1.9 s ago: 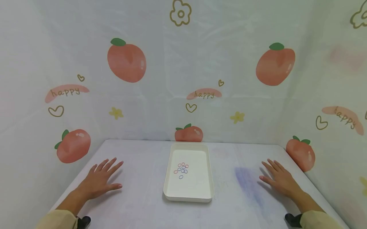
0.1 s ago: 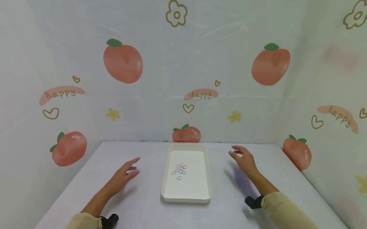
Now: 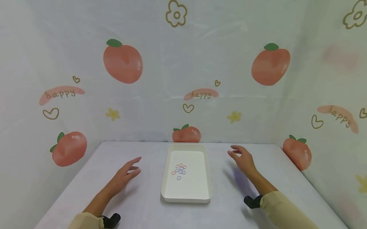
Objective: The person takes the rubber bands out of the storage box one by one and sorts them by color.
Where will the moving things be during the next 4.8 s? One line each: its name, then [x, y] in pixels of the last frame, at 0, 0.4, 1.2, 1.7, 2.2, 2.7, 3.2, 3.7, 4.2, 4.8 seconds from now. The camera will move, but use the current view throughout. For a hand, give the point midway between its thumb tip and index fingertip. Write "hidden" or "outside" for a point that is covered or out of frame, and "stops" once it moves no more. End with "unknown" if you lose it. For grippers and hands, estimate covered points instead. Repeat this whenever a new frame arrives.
left hand: [138, 166] [150, 166] [164, 167] [164, 169] [165, 171] stops
right hand: [229, 150] [220, 149] [206, 147] [195, 149] [188, 153] [183, 160] [180, 164] [180, 168] stops

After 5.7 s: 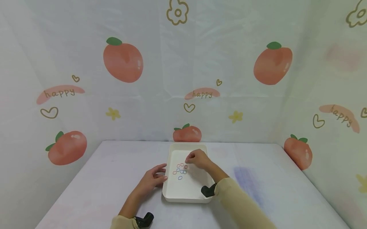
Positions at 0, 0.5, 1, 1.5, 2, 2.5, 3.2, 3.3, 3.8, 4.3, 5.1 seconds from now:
blue rubber band: [186, 163] [197, 158] [212, 160] stops
right hand: [184, 163] [196, 158] [212, 160] [214, 162] [213, 161] [213, 160] [214, 161] [214, 161] [212, 158] [208, 156] [192, 155]

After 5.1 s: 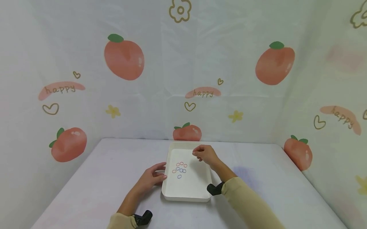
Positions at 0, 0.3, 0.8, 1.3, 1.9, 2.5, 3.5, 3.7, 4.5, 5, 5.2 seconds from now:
blue rubber band: [184, 171] [184, 171] [184, 171] [184, 171] [184, 171] [187, 167] [211, 161] [214, 162] stops
right hand: [192, 154] [186, 158] [183, 168] [182, 171] [183, 173] [185, 168] [211, 162] [214, 162] stops

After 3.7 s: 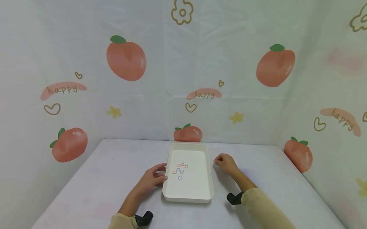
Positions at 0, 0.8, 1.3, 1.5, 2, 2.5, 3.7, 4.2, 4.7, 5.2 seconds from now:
right hand: [215, 163] [215, 165] [215, 165] [215, 163] [215, 159] [210, 150] [186, 160] [181, 166] [180, 171] [180, 172]

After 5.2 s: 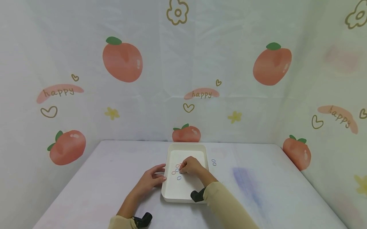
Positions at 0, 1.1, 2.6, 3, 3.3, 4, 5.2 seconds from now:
blue rubber band: [181, 172] [187, 159] [215, 167] stops
right hand: [178, 173] [186, 159] [215, 168] [216, 169] [216, 169] [217, 168] [202, 154]

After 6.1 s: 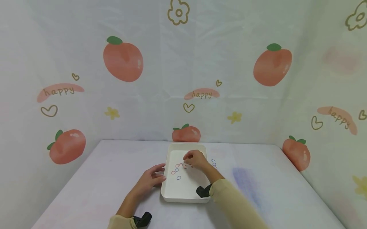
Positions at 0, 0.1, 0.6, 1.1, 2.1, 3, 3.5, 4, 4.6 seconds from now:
blue rubber band: [177, 170] [177, 170] [177, 170] [176, 169] [180, 166] [197, 159] [209, 161] [214, 168] [215, 171]
right hand: [182, 162] [181, 163] [176, 168] [175, 171] [179, 166] [196, 160] [208, 161] [214, 170] [215, 172]

